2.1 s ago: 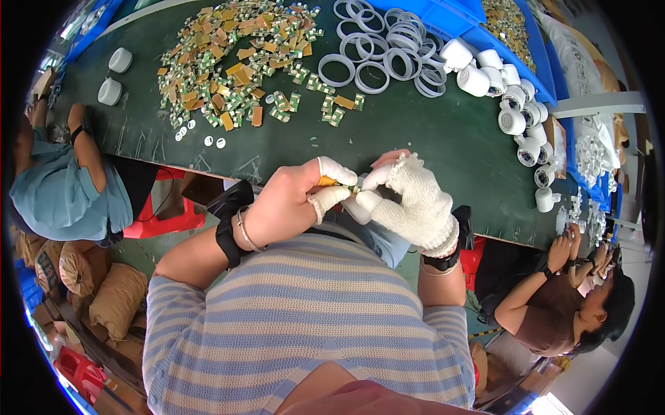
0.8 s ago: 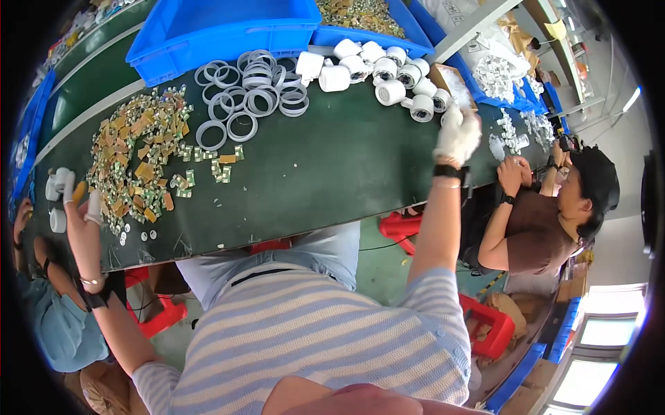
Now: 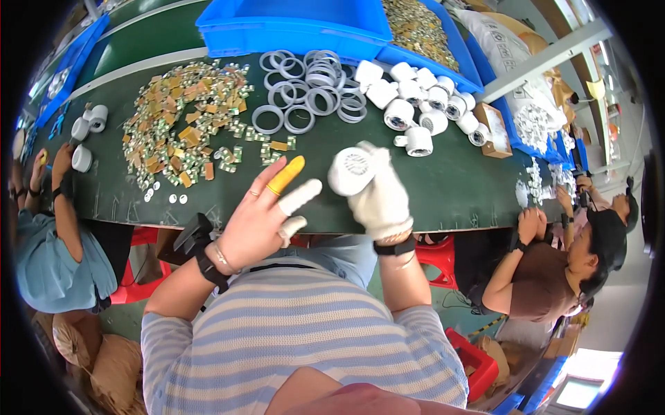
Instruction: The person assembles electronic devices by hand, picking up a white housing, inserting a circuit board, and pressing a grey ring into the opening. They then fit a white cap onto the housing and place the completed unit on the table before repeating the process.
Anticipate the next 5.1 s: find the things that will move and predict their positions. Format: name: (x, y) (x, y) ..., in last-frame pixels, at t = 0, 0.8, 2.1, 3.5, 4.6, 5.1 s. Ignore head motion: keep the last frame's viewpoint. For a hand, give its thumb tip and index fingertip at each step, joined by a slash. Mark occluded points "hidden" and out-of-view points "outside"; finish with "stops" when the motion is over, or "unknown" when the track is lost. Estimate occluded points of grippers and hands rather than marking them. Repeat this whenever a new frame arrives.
white camera housing: (351, 171) (231, 194) (262, 209) (279, 206) (336, 170) (307, 221)
grey plastic ring: hidden (340, 136) (298, 192) (293, 215) (342, 166) hidden
small green circuit board: hidden hidden hidden hidden (262, 154) (296, 208)
left hand: (300, 220)/(314, 184) (252, 213)/(245, 167) (262, 236)/(282, 201) (293, 245)/(285, 179) (266, 162)/(259, 152) (285, 218)/(289, 200)
right hand: (350, 171)/(363, 147) (347, 160)/(344, 148) (315, 216)/(305, 201) (310, 216)/(312, 190) (327, 198)/(329, 187) (307, 213)/(309, 208)

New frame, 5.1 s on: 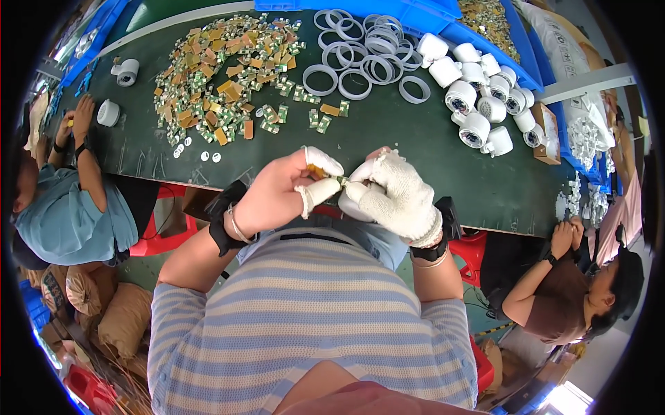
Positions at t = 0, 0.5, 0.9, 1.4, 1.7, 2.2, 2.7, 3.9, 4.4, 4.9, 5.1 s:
white camera housing: (359, 201) (360, 192) (350, 189) (287, 180) (111, 97) (132, 75) stops
white camera housing: (474, 130) (474, 130) (474, 130) (474, 130) (474, 130) (428, 155) (321, 176) (307, 192) (307, 172) (313, 170) (321, 168)
grey plastic ring: hidden hidden hidden hidden hidden hidden hidden (352, 198) (341, 161) (348, 155) (359, 147)
small green circuit board: (342, 182) (342, 195) (339, 199) hidden hidden hidden hidden hidden hidden hidden hidden
left hand: (329, 190)/(334, 171) (331, 203)/(335, 188) (328, 204)/(333, 192) (243, 163)/(242, 143) (126, 109)/(120, 90) (340, 199)/(347, 139) (325, 198)/(322, 144) (289, 209)/(336, 179) (290, 198)/(324, 164) (301, 202)/(334, 159) (312, 199)/(336, 153)
right hand: (354, 189)/(358, 183) (355, 198)/(359, 193) (348, 203)/(351, 194) (367, 196)/(371, 171) (385, 160)/(390, 148) (410, 166)/(445, 135) (363, 91)/(369, 84) (368, 183)/(359, 171) (350, 196)/(345, 173) (378, 174)/(368, 145) (357, 184)/(357, 167)

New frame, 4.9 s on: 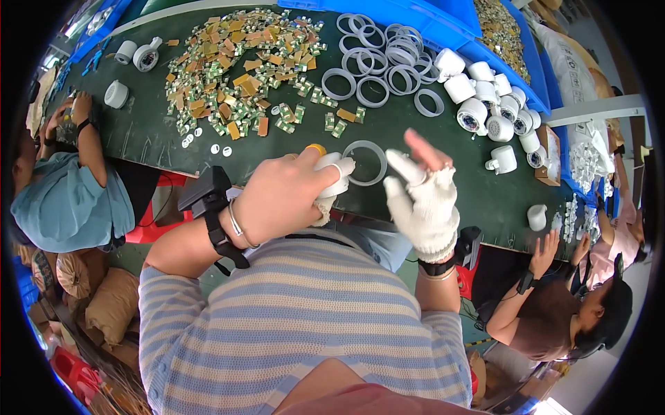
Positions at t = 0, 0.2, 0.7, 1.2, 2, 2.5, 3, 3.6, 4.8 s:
white camera housing: (331, 175) (340, 174) (351, 158) (348, 159) (355, 187) (399, 179) (407, 160) (387, 197) (378, 206)
grey plastic ring: (364, 163) (374, 156) (355, 183) (350, 179) (361, 201) (400, 181) (408, 154) hidden hidden
small green circuit board: hidden hidden hidden hidden hidden hidden hidden (343, 136) (354, 201)
left hand: (312, 204)/(349, 165) (323, 202)/(352, 159) (345, 215)/(336, 124) (350, 216)/(331, 122) (354, 227)/(362, 164) (348, 181)/(352, 140) (321, 124)/(323, 113) (335, 147)/(333, 135) (344, 211)/(348, 196)
right hand: (390, 183)/(385, 155) (369, 191)/(372, 175) (371, 202)/(379, 179) (365, 199)/(374, 178) (359, 205)/(386, 153) (382, 157)/(394, 156) (377, 185)/(386, 171) (384, 182)/(384, 175) (369, 208)/(374, 207)

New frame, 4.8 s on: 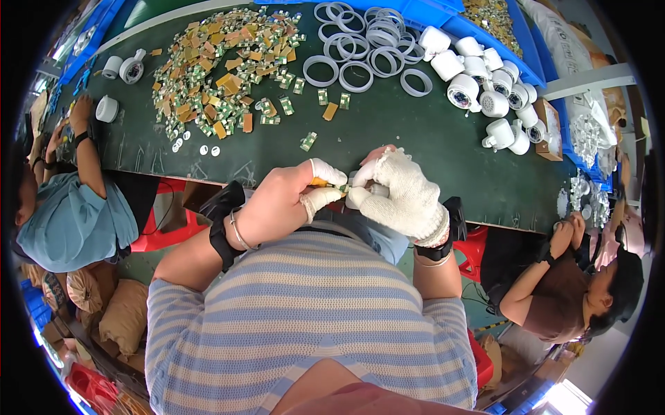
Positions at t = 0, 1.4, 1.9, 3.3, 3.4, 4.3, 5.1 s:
white camera housing: (366, 191) (119, 91) (122, 84) stops
white camera housing: (499, 134) (499, 134) (455, 124) (309, 147) (309, 150) (336, 157) (344, 175)
grey plastic ring: hidden hidden hidden hidden (417, 79) (341, 180) (352, 186)
left hand: (334, 200)/(337, 184) (139, 103)/(124, 79) (344, 189)/(350, 138) (283, 135)/(316, 134) (279, 129)/(313, 131) (330, 208)/(324, 121) (349, 218)/(352, 154)
right hand: (359, 195)/(364, 193) (440, 138)/(452, 130) (451, 137)/(471, 131) (413, 80)/(411, 73) (413, 101)/(412, 92) (358, 199)/(367, 170) (340, 193)/(358, 148)

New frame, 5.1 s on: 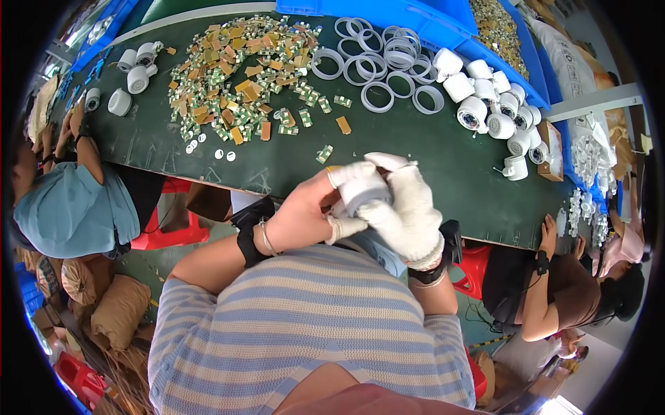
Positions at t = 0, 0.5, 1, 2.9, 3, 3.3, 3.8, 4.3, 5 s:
white camera housing: (362, 189) (415, 176) (416, 167) (372, 204) (372, 204) (374, 201) (373, 201) (361, 193) (134, 77)
grey plastic ring: (368, 199) (416, 176) (418, 163) hidden hidden hidden hidden hidden hidden
small green circuit board: hidden hidden (322, 99) (356, 201) (356, 202) (357, 204) (356, 205) (351, 201) hidden
left hand: (362, 230)/(369, 169) (315, 142)/(332, 126) (311, 122)/(324, 116) (347, 208)/(352, 199) (347, 208)/(353, 199) (344, 207)/(352, 199) (344, 210)/(349, 199) (341, 210)/(345, 195) (141, 94)/(132, 76)
right hand: (356, 205)/(376, 163) (399, 152)/(411, 152) (394, 187)/(397, 181) (364, 213)/(367, 204) (363, 213)/(367, 203) (363, 215)/(367, 205) (363, 212)/(367, 204) (354, 212)/(363, 201) (424, 159)/(429, 146)

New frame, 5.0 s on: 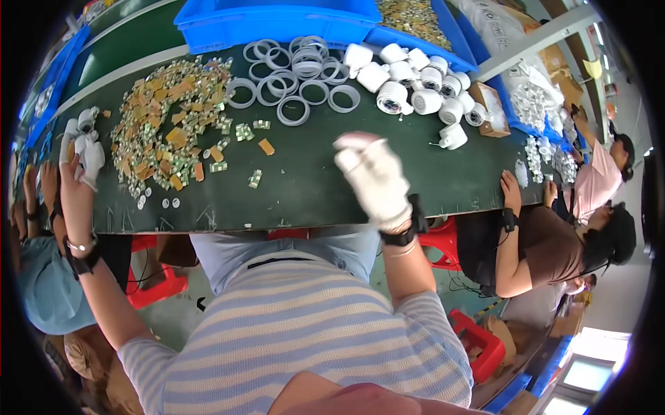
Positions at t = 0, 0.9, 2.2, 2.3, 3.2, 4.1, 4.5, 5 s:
white camera housing: (452, 136) (250, 186) (273, 198) (280, 204) (284, 179) (301, 205) (317, 211) (345, 162)
grey plastic ring: hidden hidden (292, 185) (299, 189) (294, 207) (298, 213) (310, 221) (339, 158)
left hand: (93, 162)/(82, 146) (235, 187)/(249, 170) (256, 225)/(280, 193) (262, 228)/(287, 193) (275, 214)/(266, 155) (298, 240)/(286, 178) (304, 237)/(302, 188) (222, 176)/(226, 164)
right hand: (351, 159)/(353, 145) (297, 127)/(296, 110) (330, 191)/(325, 183) (312, 212)/(311, 200) (321, 210)/(317, 200) (301, 211)/(308, 176) (294, 200)/(305, 181) (324, 183)/(325, 169)

